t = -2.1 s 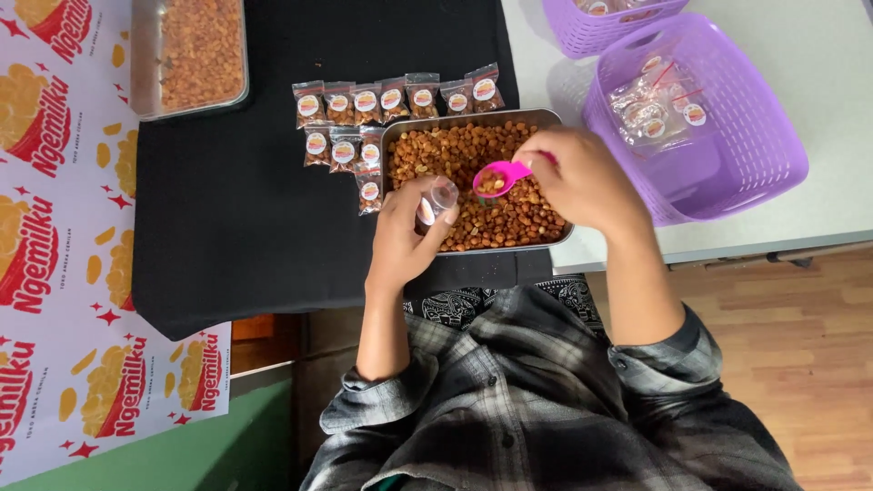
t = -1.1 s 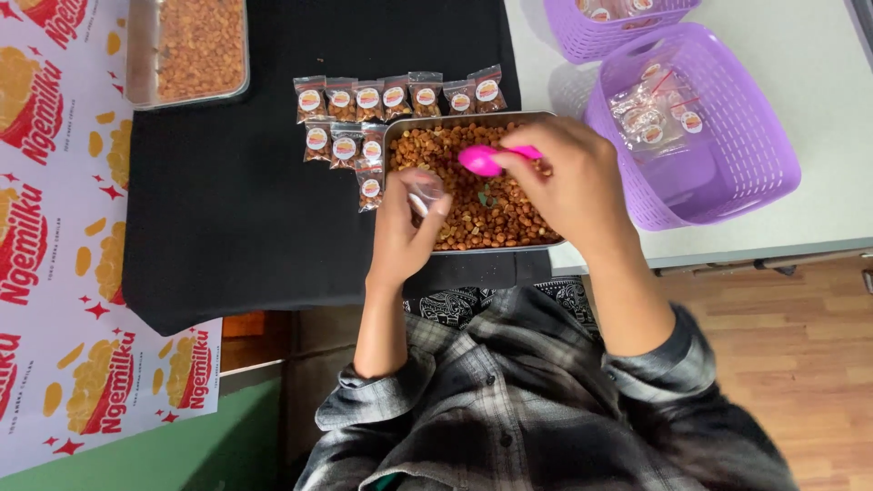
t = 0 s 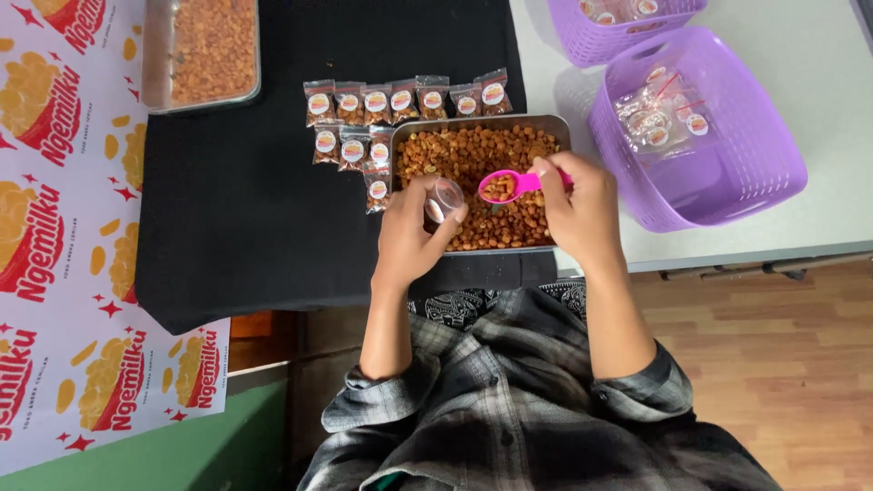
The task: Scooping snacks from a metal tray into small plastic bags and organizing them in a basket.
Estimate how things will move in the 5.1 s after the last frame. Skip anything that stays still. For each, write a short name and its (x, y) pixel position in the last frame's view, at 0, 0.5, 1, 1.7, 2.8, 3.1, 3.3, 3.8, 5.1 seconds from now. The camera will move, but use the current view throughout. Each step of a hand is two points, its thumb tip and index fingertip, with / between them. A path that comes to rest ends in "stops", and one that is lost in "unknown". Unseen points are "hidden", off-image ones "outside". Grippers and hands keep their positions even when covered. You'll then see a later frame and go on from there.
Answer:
pink plastic scoop: (518, 184) (467, 184) (483, 168) (519, 188) (532, 157) (495, 154) (527, 155) (513, 184) (533, 205)
small clear zip bag with round label: (442, 203) (449, 205) (446, 203) (462, 181) (462, 181) (462, 184) (453, 179) stops
left hand: (471, 208)/(452, 188) (473, 216)/(450, 189) (469, 214)/(448, 190) (497, 173)/(474, 159) (491, 185)/(476, 173) (485, 184)/(471, 172) (473, 178)/(464, 167) (470, 177)/(461, 168) (480, 181)/(465, 170)
right hand: (542, 161)/(529, 179) (465, 173)/(473, 179) (474, 161)/(487, 167) (521, 178)/(522, 183) (548, 133)/(546, 156) (500, 151)/(510, 155) (533, 146)/(541, 153) (517, 169)/(528, 191) (534, 197)/(541, 198)

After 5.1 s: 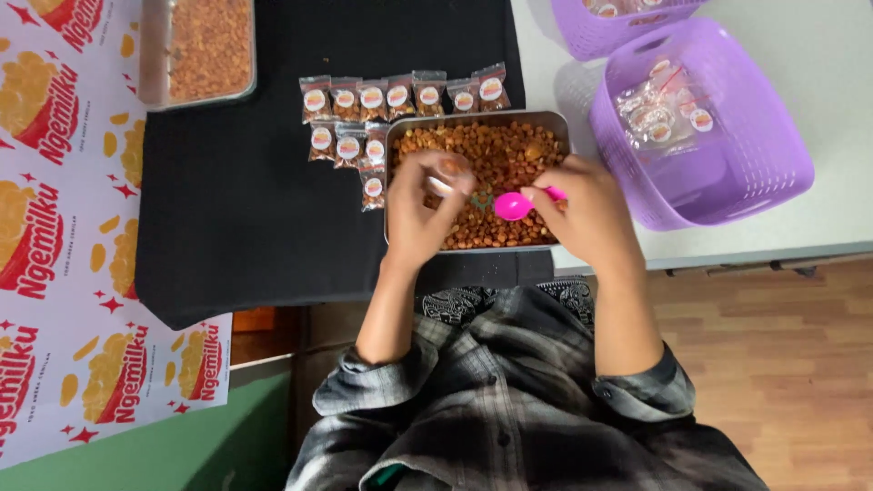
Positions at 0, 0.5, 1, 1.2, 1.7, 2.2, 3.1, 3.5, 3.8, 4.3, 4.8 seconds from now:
pink plastic scoop: (528, 202) (517, 196) (513, 201) (516, 201) (532, 211) (534, 209) (513, 205) (509, 206) (510, 205) (519, 201) (521, 206)
small clear zip bag with round label: (445, 179) (458, 191) (457, 205) (459, 205) (455, 208) (449, 217) (447, 202) (451, 207) (420, 203) (320, 178) (345, 186)
left hand: (472, 178)/(456, 167) (485, 199)/(464, 175) (446, 176)/(454, 182) (455, 180)/(460, 186) (465, 186)/(467, 186) (468, 195)/(465, 195) (451, 175)/(446, 178) (457, 191)/(461, 194) (425, 178)/(434, 186) (309, 154)/(310, 159) (331, 177)/(322, 166)
right hand: (529, 194)/(536, 195) (478, 174)/(473, 181) (463, 184)/(463, 185) (466, 181)/(463, 188) (462, 209)/(462, 203) (458, 211)/(474, 224) (467, 193)/(460, 194) (460, 199)/(456, 195) (463, 190)/(460, 196) (488, 188)/(486, 190) (552, 171)/(551, 170)

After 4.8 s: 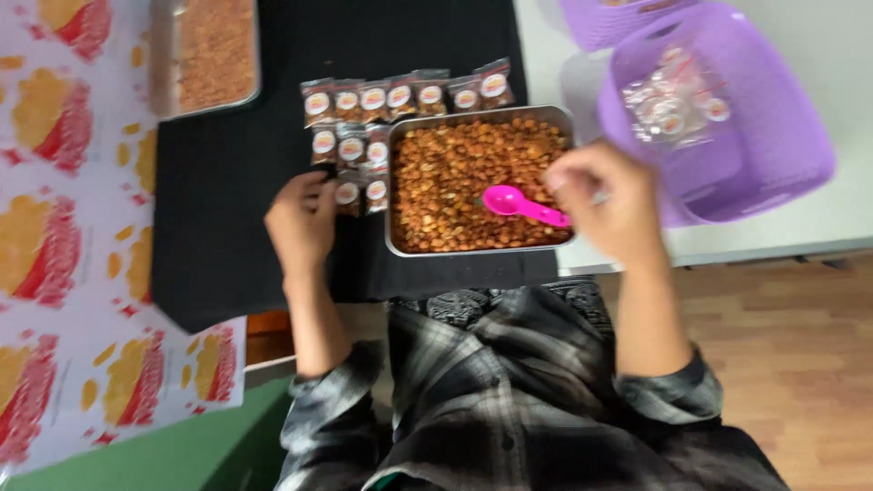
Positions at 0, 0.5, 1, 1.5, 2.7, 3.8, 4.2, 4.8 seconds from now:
pink plastic scoop: (522, 206) (522, 206) (522, 206) (522, 206) (522, 206) (522, 206) (521, 210) (473, 193)
small clear zip bag with round label: hidden hidden (700, 131) (752, 77) (435, 270) (432, 268) (385, 256) (402, 250)
left hand: (332, 185)/(323, 175) (489, 364)/(492, 367) (488, 329)/(488, 341) (484, 333)/(483, 339) (468, 272)/(463, 260) (450, 278)/(436, 260) (409, 253)/(394, 249) (432, 247)/(412, 242)
right hand: (551, 173)/(550, 172) (645, 113)/(688, 125) (698, 122)/(726, 123) (763, 73)/(772, 62) (443, 267)/(440, 269) (436, 277)/(437, 277) (527, 212)/(535, 206) (479, 185)/(479, 197)

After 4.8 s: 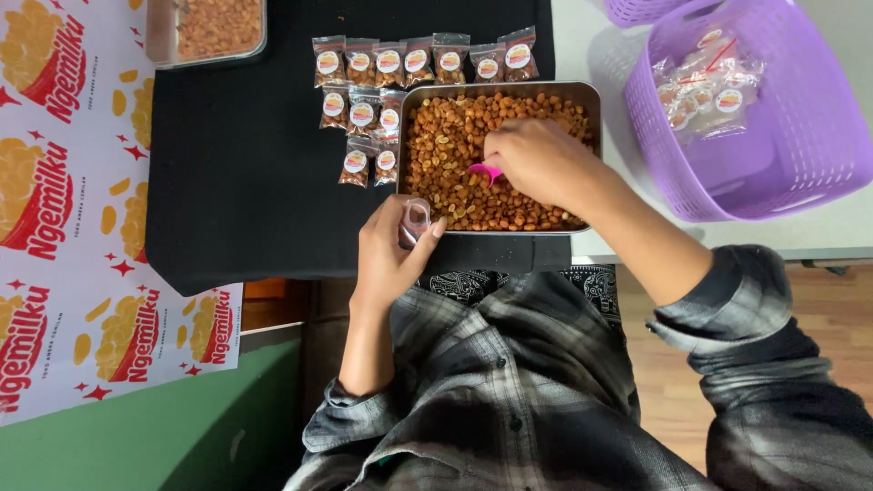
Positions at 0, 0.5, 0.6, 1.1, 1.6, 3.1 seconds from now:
pink plastic scoop: (488, 169) (510, 148) (504, 151) (469, 156) (470, 147) (554, 205)
small clear zip bag with round label: (413, 222) (436, 208) (444, 202) (449, 182) (458, 171) (445, 191)
left hand: (445, 221)/(424, 215) (463, 210)/(445, 196) (470, 206)/(450, 189) (479, 182)/(452, 174) (492, 167)/(469, 148) (473, 193)/(463, 177)
right hand: (496, 161)/(495, 173) (514, 123)/(515, 142) (505, 131)/(505, 147) (469, 140)/(499, 142) (472, 148)/(481, 149) (460, 184)/(463, 170)

